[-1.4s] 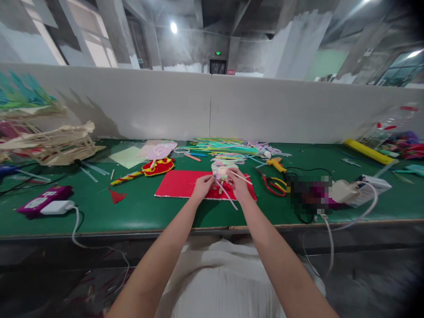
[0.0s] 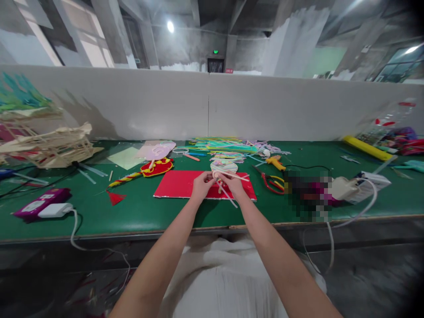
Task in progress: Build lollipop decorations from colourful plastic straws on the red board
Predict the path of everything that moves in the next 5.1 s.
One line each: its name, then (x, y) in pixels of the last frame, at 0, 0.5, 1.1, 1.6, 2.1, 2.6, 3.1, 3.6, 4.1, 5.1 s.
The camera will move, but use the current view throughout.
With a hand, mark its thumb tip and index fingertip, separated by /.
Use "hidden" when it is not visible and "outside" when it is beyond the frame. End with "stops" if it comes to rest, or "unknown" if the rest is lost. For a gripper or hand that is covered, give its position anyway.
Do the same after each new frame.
right hand: (220, 175)/(220, 175) (220, 176)/(219, 175) (249, 166)/(246, 164) (213, 174)/(213, 172) (215, 174)/(217, 173) (220, 172)/(221, 172) (218, 172)/(219, 172) (217, 172)/(220, 173) (218, 171)/(219, 172) (216, 177)/(218, 177)

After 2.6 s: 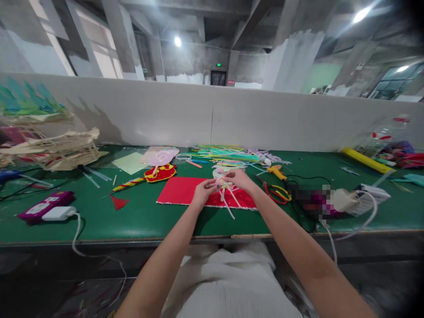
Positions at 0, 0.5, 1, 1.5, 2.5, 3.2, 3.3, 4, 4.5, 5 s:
right hand: (223, 179)/(224, 179) (221, 180)/(222, 180) (220, 180)/(222, 181) (221, 179)/(222, 180) (220, 184)/(221, 185) (223, 184)/(222, 184) (223, 183)/(222, 183) (229, 187)/(227, 188) stops

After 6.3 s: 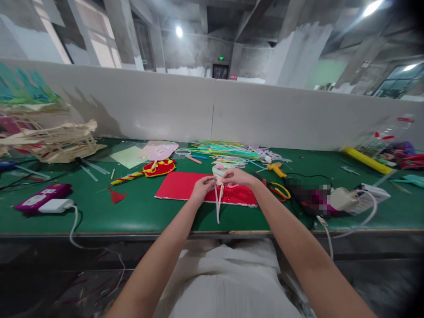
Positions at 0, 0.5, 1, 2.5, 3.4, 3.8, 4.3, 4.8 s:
pink and peach straw spiral with two tails: (219, 181) (218, 181) (215, 180) (219, 170) (218, 174) stops
left hand: (215, 181)/(215, 178) (216, 181)/(214, 178) (213, 179)/(211, 176) (217, 168)/(217, 170) (215, 171)/(217, 171) (216, 172)/(218, 172) (218, 173)/(218, 171) (217, 176)/(217, 173)
right hand: (222, 182)/(223, 182) (221, 178)/(221, 179) (219, 178)/(219, 179) (221, 169)/(222, 173) (219, 174)/(220, 177) (220, 172)/(220, 176) stops

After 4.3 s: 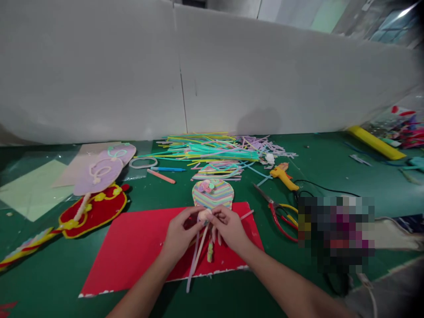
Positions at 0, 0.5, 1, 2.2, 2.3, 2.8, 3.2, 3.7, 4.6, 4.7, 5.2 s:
pink and peach straw spiral with two tails: (205, 217) (205, 217) (205, 217) (204, 218) (203, 217) (202, 217) (209, 207) (231, 192) (224, 192) (216, 198) (210, 204)
left hand: (204, 220)/(204, 210) (203, 221)/(203, 211) (204, 220)/(204, 212) (204, 222)/(205, 211) (203, 221)/(205, 210) (203, 221)/(205, 209) (188, 210)/(196, 204) (207, 279)/(216, 245) (191, 198)/(197, 192) (198, 197)/(204, 195) (206, 202)/(207, 202)
right hand: (210, 216)/(210, 219) (211, 215)/(211, 218) (209, 215)/(210, 220) (211, 214)/(208, 220) (211, 215)/(208, 220) (207, 215)/(207, 215) (216, 206)/(216, 208) (240, 192)/(236, 196) (230, 194)/(228, 198) (224, 198)/(223, 202) (216, 202)/(215, 205)

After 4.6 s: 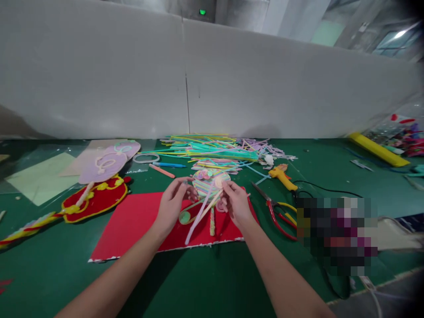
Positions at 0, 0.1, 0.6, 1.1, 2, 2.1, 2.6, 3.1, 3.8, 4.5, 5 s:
pink and peach straw spiral with two tails: (219, 183) (212, 189) (206, 194) (204, 194) (204, 195) (204, 196) (207, 191) (222, 180) (205, 193) (210, 193) (210, 191)
left hand: (187, 186)/(194, 182) (194, 185)/(201, 186) (202, 192)/(203, 194) (202, 193)/(203, 196) (202, 192)/(198, 198) (202, 192)/(198, 199) (199, 191)/(202, 194) (206, 202)/(206, 198) (202, 195)/(201, 197) (206, 198)/(204, 194) (203, 200)/(201, 201)
right hand: (225, 185)/(223, 189) (219, 188)/(218, 193) (212, 192)/(211, 196) (212, 192)/(212, 194) (208, 198)/(211, 202) (207, 199)/(211, 202) (211, 194)/(212, 195) (224, 185)/(225, 186) (208, 196)/(209, 199) (212, 193)/(212, 195) (212, 191)/(216, 197)

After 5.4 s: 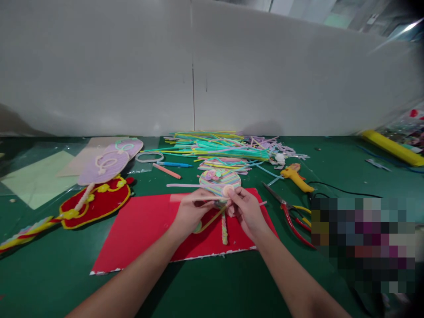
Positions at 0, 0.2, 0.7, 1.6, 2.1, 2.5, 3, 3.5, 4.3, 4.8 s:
pink and peach straw spiral with two tails: (227, 192) (224, 197) (221, 202) (217, 206) (218, 197) (215, 194) (217, 196) (221, 195) (266, 171) (271, 171)
pastel striped lollipop-shaped fan with spirals: (219, 182) (219, 182) (219, 182) (219, 182) (219, 182) (219, 182) (219, 182) (219, 182) (223, 188) (228, 186)
left hand: (216, 203)/(215, 201) (215, 201)/(215, 192) (214, 202)/(219, 196) (212, 198)/(214, 196) (216, 198)/(215, 195) (213, 194)/(211, 192) (215, 197)/(215, 195) (215, 198)/(215, 196) (208, 189)/(202, 181) (220, 190)/(211, 182)
right hand: (231, 191)/(234, 199) (230, 195)/(234, 202) (226, 200)/(230, 206) (221, 205)/(224, 209) (228, 195)/(226, 201) (224, 198)/(224, 203) (220, 204)/(223, 209) (224, 199)/(223, 200) (268, 177)/(266, 179) (272, 176)/(268, 178)

